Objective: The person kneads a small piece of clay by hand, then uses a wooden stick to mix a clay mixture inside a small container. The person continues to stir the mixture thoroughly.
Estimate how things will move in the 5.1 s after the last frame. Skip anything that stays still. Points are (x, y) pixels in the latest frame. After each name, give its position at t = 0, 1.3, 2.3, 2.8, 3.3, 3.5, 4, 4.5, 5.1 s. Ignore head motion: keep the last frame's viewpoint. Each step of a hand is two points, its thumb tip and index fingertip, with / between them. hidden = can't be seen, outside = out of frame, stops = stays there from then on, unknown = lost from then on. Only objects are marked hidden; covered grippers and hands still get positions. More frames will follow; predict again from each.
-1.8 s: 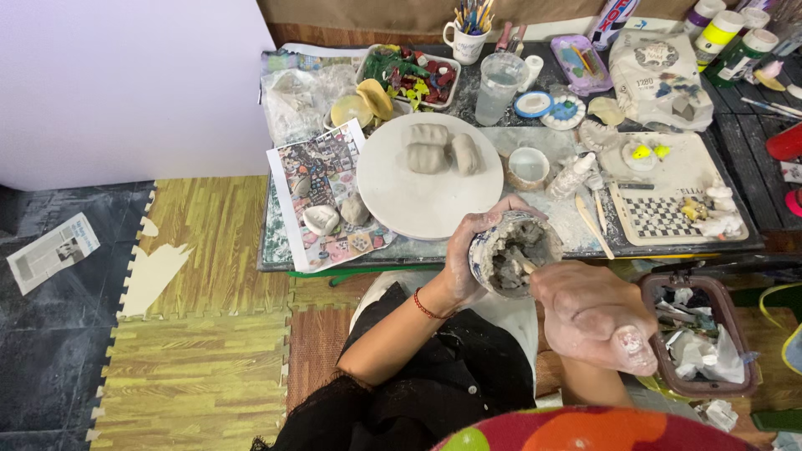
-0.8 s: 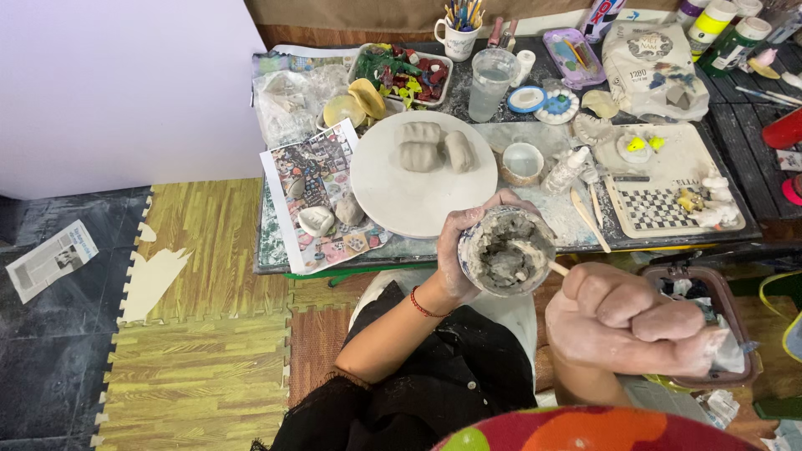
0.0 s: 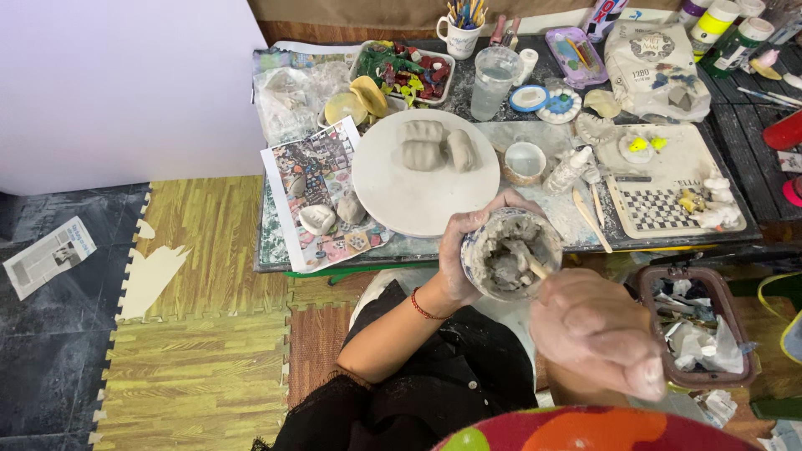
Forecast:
wooden stirring stick: (538, 268) (532, 260) (536, 264) (522, 253) (531, 260) (566, 264) (559, 274) (542, 263) (534, 260)
left hand: (473, 211)/(533, 220) (492, 205)/(540, 227) (476, 223)/(537, 220) (475, 212)/(527, 209) (477, 214)/(534, 218) (477, 204)/(527, 218) (478, 202)/(529, 218) (481, 213)/(536, 224) (479, 212)/(534, 218)
right hand: (662, 362)/(587, 352) (694, 319)/(607, 315) (681, 305)/(614, 305) (607, 313)/(569, 304) (664, 315)/(605, 316) (719, 344)/(646, 342) (699, 361)/(627, 351) (688, 323)/(617, 322) (626, 327)/(579, 317)

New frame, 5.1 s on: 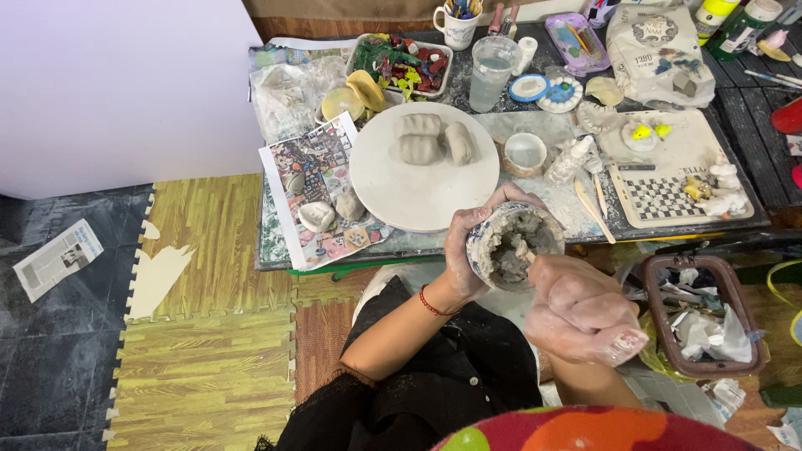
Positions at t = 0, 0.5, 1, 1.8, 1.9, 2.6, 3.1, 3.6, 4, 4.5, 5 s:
small patterned container of clay mixture: (515, 246) (515, 249) (522, 247) (518, 256) (513, 255) (520, 257) (529, 242) (525, 244) (533, 260) (530, 254) (517, 244)
wooden stirring stick: (531, 257) (540, 263) (580, 248) hidden hidden hidden (553, 259) (565, 268) (592, 275) (625, 273) (653, 264)
left hand: (475, 208)/(532, 213) (481, 204)/(535, 221) (486, 210)/(535, 208) (528, 211)/(547, 211) (522, 210)/(541, 209) (527, 206)/(558, 218) (506, 197)/(548, 207) (502, 202)/(552, 202) (519, 216)/(564, 231) (514, 212)/(557, 223) (500, 194)/(552, 206)
right hand: (625, 325)/(578, 313) (666, 351)/(598, 327) (733, 320)/(661, 314) (593, 254)/(581, 273) (567, 260)/(575, 273) (619, 259)/(589, 282) (701, 245)/(661, 283) (685, 239)/(648, 286) (645, 242)/(674, 270) (747, 277)/(727, 263) outside/(744, 305)

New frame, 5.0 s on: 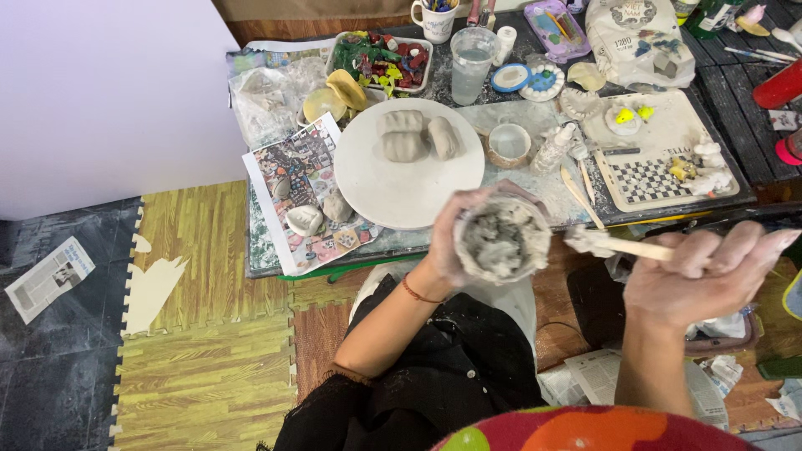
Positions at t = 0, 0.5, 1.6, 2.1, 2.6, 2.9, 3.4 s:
wooden stirring stick: (637, 248) (617, 266) (583, 266) (633, 255) (632, 272) (619, 291) (591, 263)
left hand: (481, 191)/(533, 198) (468, 199)/(522, 200) (483, 192)/(543, 208) (463, 181)/(525, 198) (461, 189)/(521, 204) (461, 211)/(518, 209) (482, 197)/(537, 211)
right hand: (795, 255)/(725, 282) (759, 249)/(697, 289) (730, 280)/(658, 309) (786, 277)/(705, 302) (771, 274)/(701, 296) (710, 314)/(778, 313) (748, 270)/(676, 287)

